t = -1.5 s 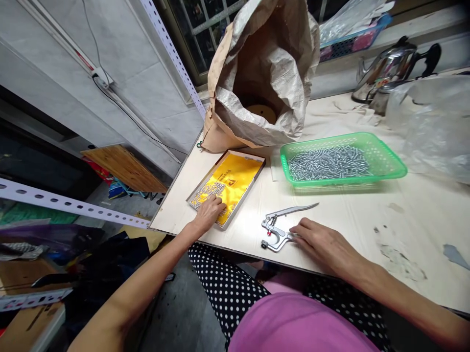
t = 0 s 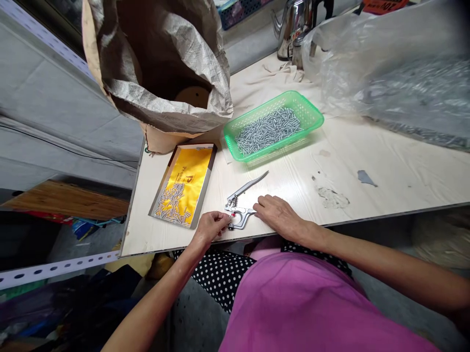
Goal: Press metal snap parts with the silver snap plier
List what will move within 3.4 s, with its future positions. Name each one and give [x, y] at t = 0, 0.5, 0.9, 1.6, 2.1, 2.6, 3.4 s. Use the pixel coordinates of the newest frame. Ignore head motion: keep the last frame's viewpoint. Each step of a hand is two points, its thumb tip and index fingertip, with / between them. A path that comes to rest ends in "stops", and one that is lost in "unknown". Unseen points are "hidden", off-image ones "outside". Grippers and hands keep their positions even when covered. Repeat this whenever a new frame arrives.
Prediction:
small metal snap part: [231, 219] [232, 219] [233, 226] [232, 229] hidden hidden hidden
left hand: [233, 217]/[230, 222] [237, 221]/[232, 224] [239, 229]/[233, 230] [237, 229]/[232, 234] [252, 213]/[251, 193] [252, 206]/[249, 206] [281, 229]/[274, 211]
right hand: [259, 211]/[259, 214] [258, 209]/[257, 212] [257, 219]/[247, 191] [257, 214]/[254, 195] [258, 212]/[253, 197] [255, 200]/[255, 202] [244, 187]/[245, 188]

